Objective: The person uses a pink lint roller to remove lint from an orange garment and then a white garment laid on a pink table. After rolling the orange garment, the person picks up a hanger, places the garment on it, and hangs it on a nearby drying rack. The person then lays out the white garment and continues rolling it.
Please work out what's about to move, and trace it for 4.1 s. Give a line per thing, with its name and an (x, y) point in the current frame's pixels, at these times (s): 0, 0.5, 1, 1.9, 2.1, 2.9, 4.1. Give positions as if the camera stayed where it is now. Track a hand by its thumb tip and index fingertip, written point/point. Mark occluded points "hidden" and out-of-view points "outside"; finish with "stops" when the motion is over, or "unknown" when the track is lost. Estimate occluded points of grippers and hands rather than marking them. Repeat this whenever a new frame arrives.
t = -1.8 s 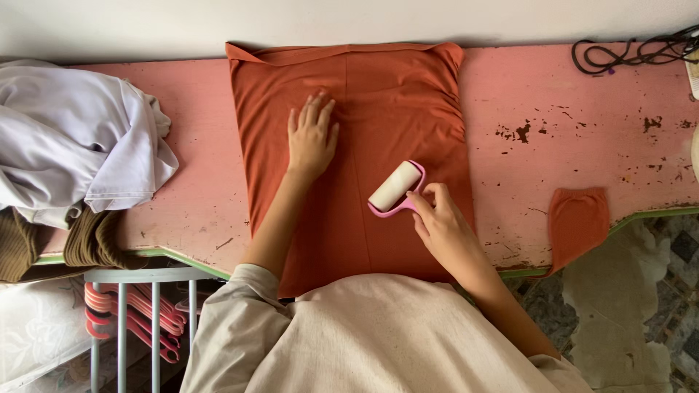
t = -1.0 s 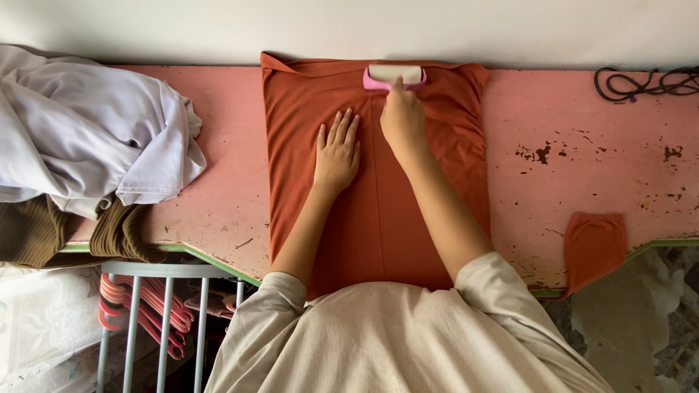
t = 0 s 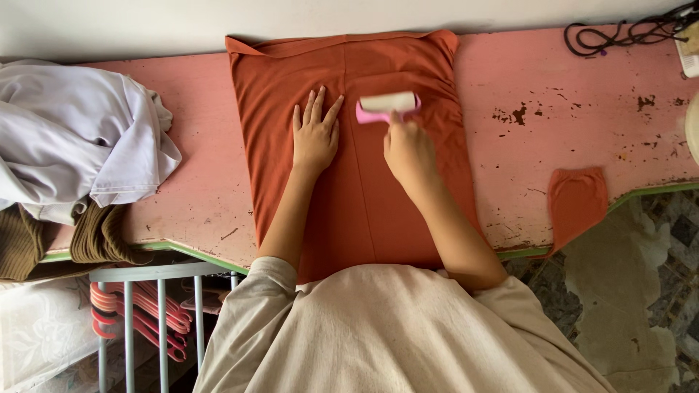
pink lint roller: (390, 110) (445, 147) (459, 186) (447, 133) (447, 76) (456, 76) (354, 68)
left hand: (335, 125)/(340, 96) (406, 214)/(404, 209) (430, 258)/(450, 233) (292, 126)/(279, 99) (288, 104)/(274, 73) (244, 73)/(241, 50) (204, 61)/(227, 45)
right hand: (391, 130)/(395, 112) (451, 167)/(453, 153) (465, 203)/(464, 187) (446, 148)/(453, 130) (446, 95)/(452, 75) (473, 78)/(483, 78) (362, 65)/(380, 65)

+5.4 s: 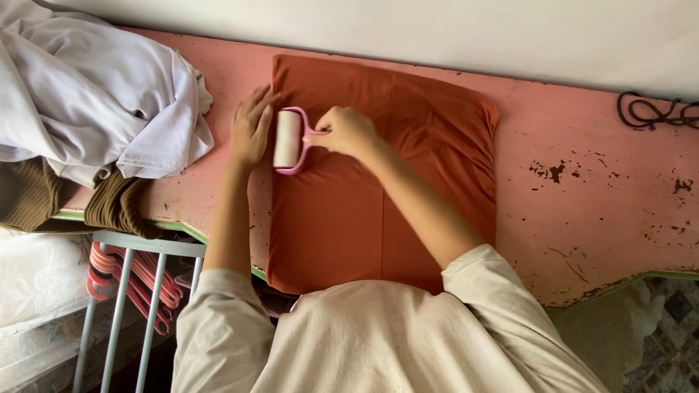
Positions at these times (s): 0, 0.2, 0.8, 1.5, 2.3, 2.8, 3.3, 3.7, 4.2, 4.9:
pink lint roller: (297, 140) (303, 143) (357, 176) (416, 205) (384, 224) (451, 228) (403, 135) (401, 108) (388, 130) (367, 153)
left hand: (269, 109)/(276, 93) (270, 137)/(274, 115) (274, 141)/(280, 120) (278, 143)/(277, 119) (277, 138)/(276, 115) (282, 140)/(280, 117) (357, 162)/(351, 130) (346, 159)/(346, 133) (291, 160)/(284, 127) (284, 151)/(275, 120)
right hand: (306, 142)/(318, 141) (312, 147)/(324, 150) (368, 180)/(383, 177) (423, 207)/(446, 215) (401, 227)/(408, 229) (469, 239)/(474, 215) (404, 153)/(414, 137) (399, 123)/(406, 113) (391, 141)/(399, 135) (371, 162)/(379, 168)

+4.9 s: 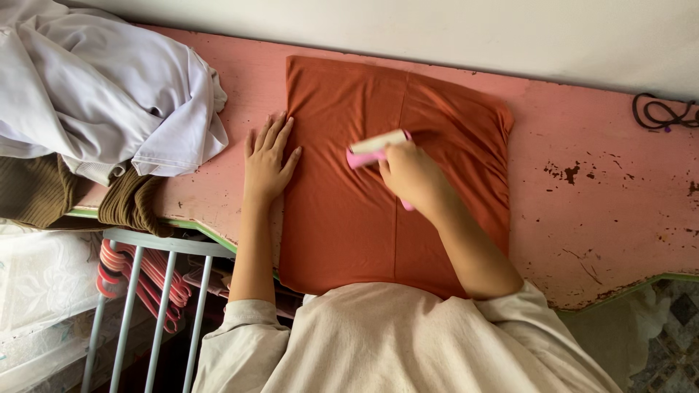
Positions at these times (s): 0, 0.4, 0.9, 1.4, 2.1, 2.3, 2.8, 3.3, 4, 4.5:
pink lint roller: (381, 151) (355, 80) (352, 126) (339, 110) (310, 128) (344, 149) (358, 183) (370, 215) (325, 244) (460, 241)
left hand: (298, 148)/(289, 117) (295, 148)/(287, 118) (294, 147)/(284, 117) (286, 143)/(283, 117) (275, 138)/(284, 119) (287, 143)/(291, 123) (292, 146)/(293, 121) (295, 174)/(283, 146) (291, 206)/(286, 181) (296, 204)/(289, 175)
right hand: (385, 160)/(393, 167) (356, 98)/(364, 77) (359, 134)/(364, 139) (345, 134)/(345, 104) (334, 156)/(315, 122) (378, 170)/(350, 140) (395, 182)/(360, 176) (412, 228)/(375, 209) (370, 241)/(335, 239) (501, 266)/(475, 242)

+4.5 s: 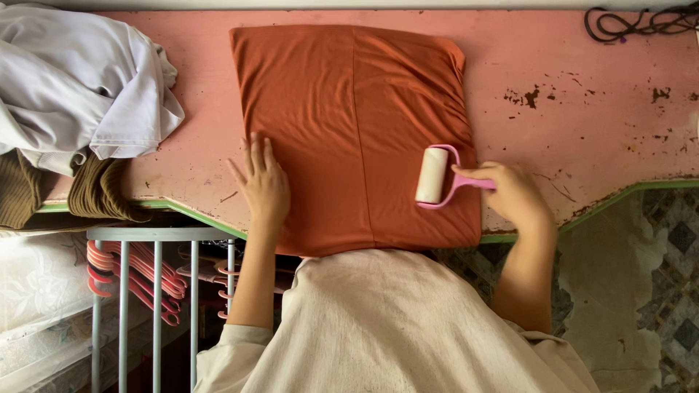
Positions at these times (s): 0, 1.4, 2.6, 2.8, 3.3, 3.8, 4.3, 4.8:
pink lint roller: (443, 177) (447, 95) (401, 71) (405, 130) (394, 14) (419, 65) (262, 46) (389, 65)
left hand: (277, 166)/(264, 137) (381, 168)/(372, 134) (381, 167)/(360, 130) (373, 163)/(354, 124) (282, 69)/(265, 34) (258, 46)/(251, 17) (226, 40)/(240, 24) (254, 55)/(250, 26)
right hand: (486, 195)/(459, 176) (446, 115)/(458, 95) (401, 98)/(402, 85) (405, 149)/(405, 135) (396, 58)/(401, 16) (461, 79)/(435, 67) (308, 54)/(271, 36) (433, 62)/(402, 63)

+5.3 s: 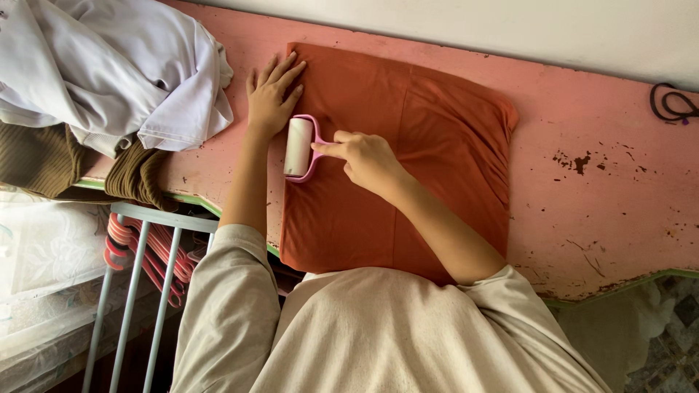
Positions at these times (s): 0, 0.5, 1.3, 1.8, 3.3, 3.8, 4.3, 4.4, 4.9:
pink lint roller: (307, 148) (388, 169) (411, 207) (345, 225) (479, 65) (482, 60) (505, 64) (511, 68) (454, 164)
left hand: (301, 87)/(302, 62) (299, 139)/(298, 115) (287, 159)/(286, 136) (290, 159)/(290, 136) (347, 110)/(326, 77) (335, 86)/(315, 55) (407, 94)/(415, 68) (408, 91)/(415, 66) (391, 127)/(391, 98)
right hand: (350, 156)/(313, 147) (430, 170)/(397, 167) (456, 210)/(423, 207) (391, 228)/(359, 225) (490, 89)/(502, 77) (491, 85)/(505, 75) (503, 94)/(516, 100) (506, 101)/(516, 106) (457, 201)/(464, 172)

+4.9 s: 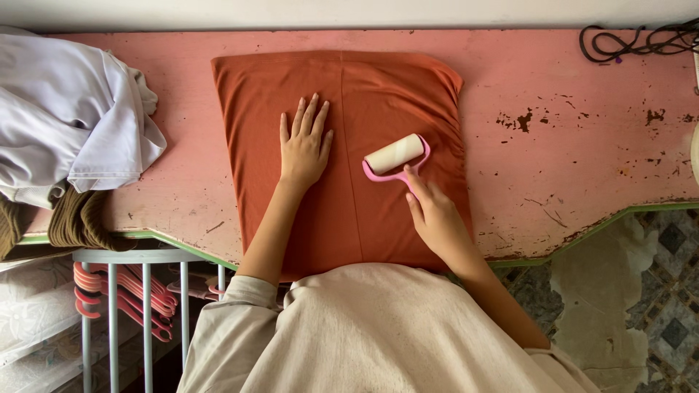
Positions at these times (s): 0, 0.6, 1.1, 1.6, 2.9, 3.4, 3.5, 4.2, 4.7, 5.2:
pink lint roller: (398, 160) (368, 85) (453, 201) (358, 188) (396, 161) (384, 103) (389, 140) (417, 102) (381, 136) (378, 145)
right hand: (407, 197)/(409, 167) (367, 115)/(372, 86) (468, 210)/(475, 201) (371, 192)/(385, 178) (402, 188)/(405, 165) (383, 130)/(392, 105) (391, 161)/(396, 140) (411, 129)/(425, 101) (382, 161)/(386, 139) (380, 174)/(378, 144)

